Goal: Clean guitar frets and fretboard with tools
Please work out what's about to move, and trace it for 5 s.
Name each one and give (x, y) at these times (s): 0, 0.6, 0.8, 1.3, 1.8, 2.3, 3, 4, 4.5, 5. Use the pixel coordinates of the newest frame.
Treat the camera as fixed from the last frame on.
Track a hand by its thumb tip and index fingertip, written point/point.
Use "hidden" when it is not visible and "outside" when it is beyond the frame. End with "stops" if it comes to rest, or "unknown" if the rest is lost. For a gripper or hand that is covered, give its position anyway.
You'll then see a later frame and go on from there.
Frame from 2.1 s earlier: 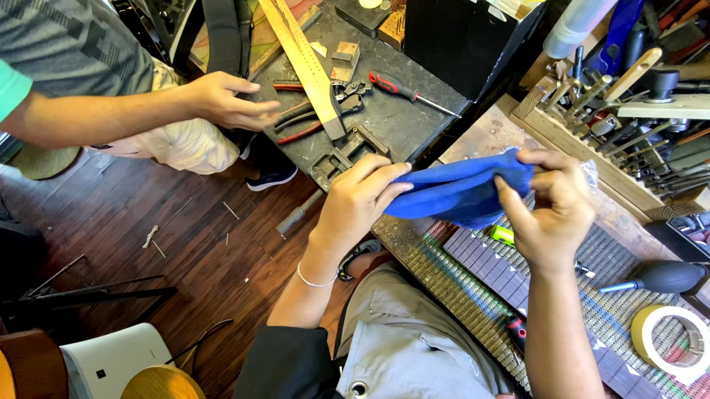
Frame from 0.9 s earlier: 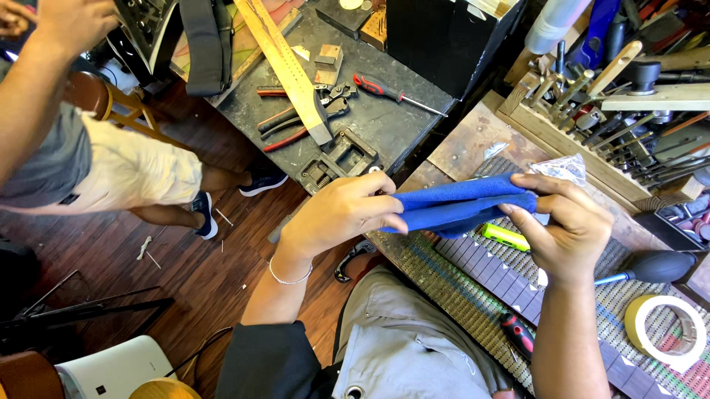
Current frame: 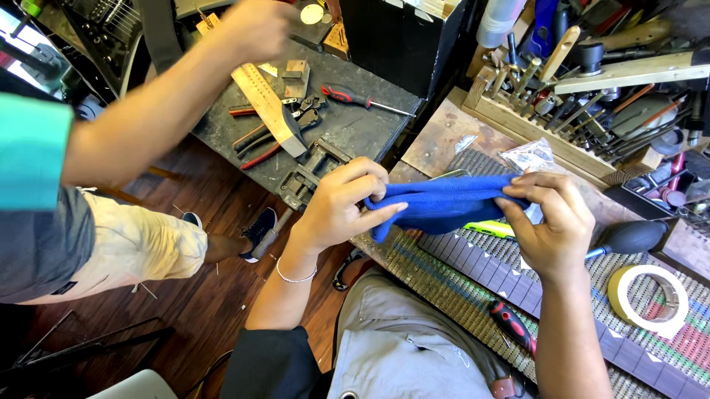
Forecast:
blue cloth: (444, 205) (447, 215) (452, 216) (468, 264) (524, 270) outside outside outside stops
guitar neck with yellow headstock: (532, 297) (532, 297) (532, 297) (532, 297) (532, 297) (653, 354) outside (626, 364) (636, 365) (604, 353)
left hand: (402, 204)/(374, 204) (407, 233)/(383, 219) (408, 237)/(404, 210) (457, 183)/(457, 158) (495, 220)/(497, 200) (611, 376)/(661, 350) (657, 371)/(707, 354) (622, 376)/(661, 357) (567, 332)/(603, 296) (479, 288)/(508, 265)
right hand: (501, 195)/(512, 189) (509, 211)/(524, 208) (514, 217)/(521, 200) (518, 271)/(503, 245) (571, 260)/(542, 240) (673, 380)/(655, 359) outside outside outside outside

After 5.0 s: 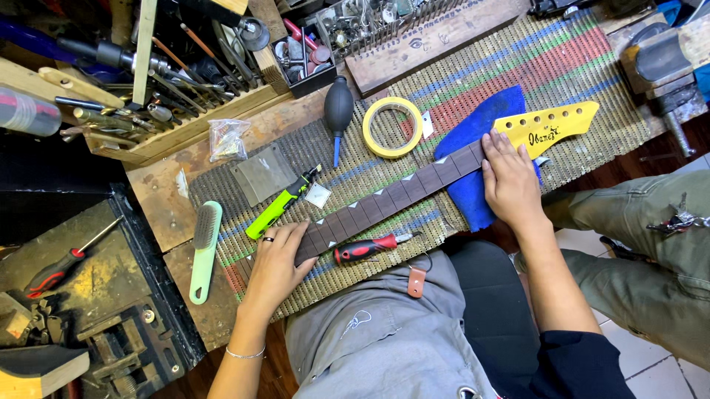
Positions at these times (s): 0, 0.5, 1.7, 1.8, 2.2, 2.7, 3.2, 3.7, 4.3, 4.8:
red and black hooked fret tool: (369, 247) (369, 247) (332, 256) (328, 257) (367, 251) (340, 273) (267, 246) (257, 247) (248, 213) (265, 230)
left hand: (313, 261)/(307, 223) (309, 260)/(303, 224) (285, 271)/(262, 240) (284, 274)/(260, 242) (309, 283)/(303, 277) (315, 250)/(293, 224) (327, 249)/(304, 216) (324, 249)/(304, 215) (326, 247)/(305, 216) (323, 249)/(317, 238)
right hand: (483, 162)/(481, 137) (471, 192)/(465, 180) (380, 264)/(372, 236) (376, 261)/(371, 240) (408, 259)/(411, 242) (381, 277)/(392, 255) (323, 245)/(327, 233) (320, 250)/(324, 242) (319, 234)/(325, 236) (329, 230)/(332, 224)

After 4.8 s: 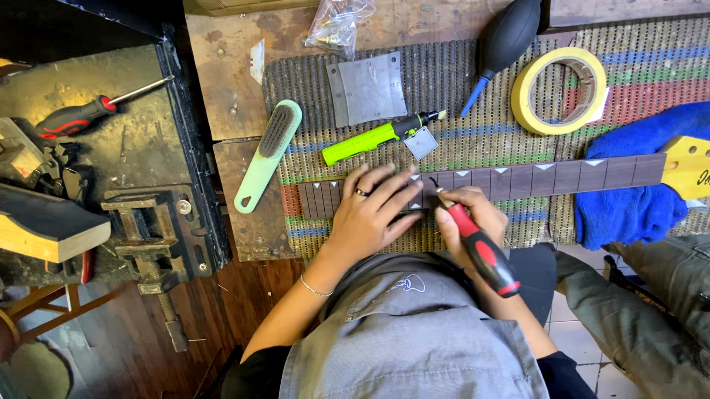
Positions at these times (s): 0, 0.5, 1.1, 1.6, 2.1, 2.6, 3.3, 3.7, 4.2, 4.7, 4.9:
red and black hooked fret tool: (479, 244) (453, 245) (444, 261) (460, 183) (475, 247) (439, 245) (438, 261) (509, 216) (457, 245) (452, 270) (464, 243)
left hand: (420, 216)/(418, 201) (416, 211)/(413, 191) (418, 208)/(412, 170) (419, 207)/(412, 176) (415, 211)/(411, 182) (406, 211)/(401, 166) (402, 213)/(399, 168) (408, 214)/(408, 179) (416, 209)/(411, 171) stops
right hand: (446, 204)/(446, 194) (422, 209)/(427, 196) (418, 220)/(423, 212) (425, 191)/(431, 195) (432, 208)/(440, 200) (407, 206)/(417, 193) (406, 227)/(411, 219) (439, 187)/(439, 188) (422, 207)/(430, 191) (419, 225)/(423, 218) (424, 213)/(430, 212)

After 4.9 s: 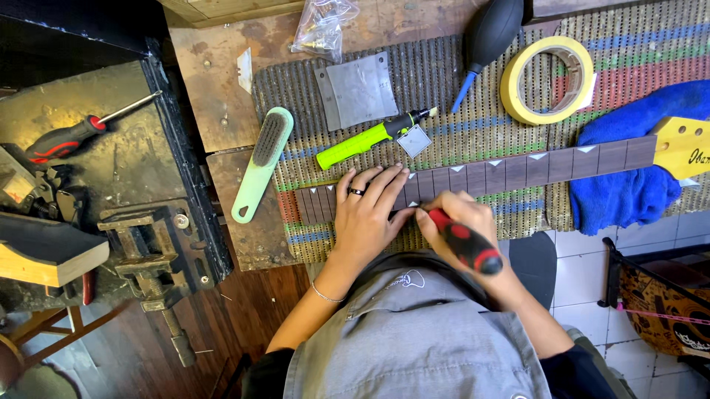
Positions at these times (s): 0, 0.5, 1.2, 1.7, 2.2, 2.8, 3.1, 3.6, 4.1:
red and black hooked fret tool: (463, 239) (487, 214) (470, 241) (466, 264) (550, 209) (466, 241) (469, 245) (458, 253) (472, 259)
left hand: (415, 208)/(405, 171) (413, 206)/(407, 171) (427, 204)/(426, 171) (428, 202)/(426, 170) (427, 206)/(425, 173) (425, 205)/(423, 170) (425, 206)/(421, 170) (422, 206)/(423, 171) (428, 209)/(424, 175)
right hand: (421, 212)/(427, 210) (430, 203)/(435, 208) (432, 205)/(440, 192) (433, 222)/(437, 217) (464, 179)/(467, 188) (431, 204)/(438, 193) (432, 204)/(439, 192) (430, 212)/(433, 205) (439, 222)/(444, 219)

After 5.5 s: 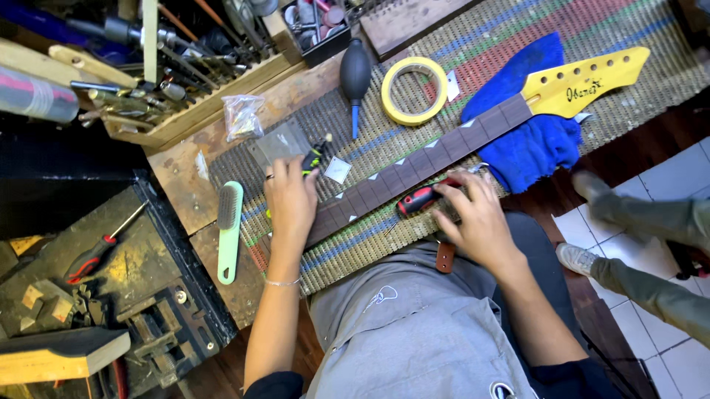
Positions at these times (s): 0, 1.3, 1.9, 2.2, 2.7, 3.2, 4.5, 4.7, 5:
guitar neck with yellow headstock: (449, 150) (436, 153) (426, 127) (408, 133) (416, 128) (422, 128) (448, 152) (444, 158) (444, 158)
lime green rotary tool: (307, 164) (436, 194) (410, 217) (404, 219) (399, 222) (397, 232) (383, 239) (388, 231) (358, 235)
left hand: (316, 175)/(302, 160) (380, 206)/(377, 168) (362, 180)/(367, 199) (338, 176)/(345, 189) (356, 170)/(365, 189) (366, 168)/(373, 197) (386, 210)/(376, 173) (379, 246)/(372, 226) (359, 245)/(353, 226)
right hand: (435, 214)/(436, 190) (461, 222)/(445, 201) (444, 236)/(425, 220) (440, 237)/(421, 221) (441, 245)/(414, 220) (442, 253)/(413, 228) (430, 259)/(399, 236) (423, 259)/(399, 228) (393, 267)/(373, 238)

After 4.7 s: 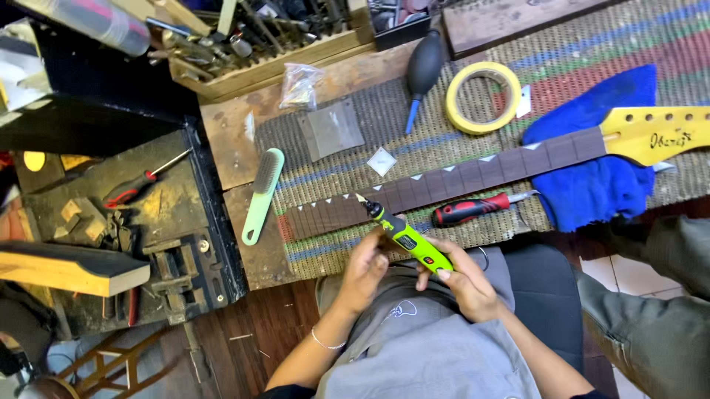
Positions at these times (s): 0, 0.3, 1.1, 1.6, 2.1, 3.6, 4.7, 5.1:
guitar neck with yellow headstock: (488, 172) (488, 172) (488, 172) (488, 172) (488, 172) (481, 190) (478, 198) (479, 197)
lime green rotary tool: (409, 241) (378, 238) (378, 221) (366, 250) (421, 266) (431, 231) (422, 223) (419, 219)
left hand: (398, 254)/(394, 232) (377, 249)/(375, 228) (373, 230)/(378, 210) (360, 253)/(367, 234) (429, 281)/(409, 239) (410, 214)/(388, 179) (409, 208)/(387, 178) (407, 207)/(386, 177)
right hand: (439, 276)/(421, 240) (407, 278)/(393, 244) (418, 262)/(409, 228) (459, 232)/(461, 208) (414, 231)/(413, 216) (396, 193)/(403, 188) (391, 188)/(400, 181) (390, 185)/(398, 179)

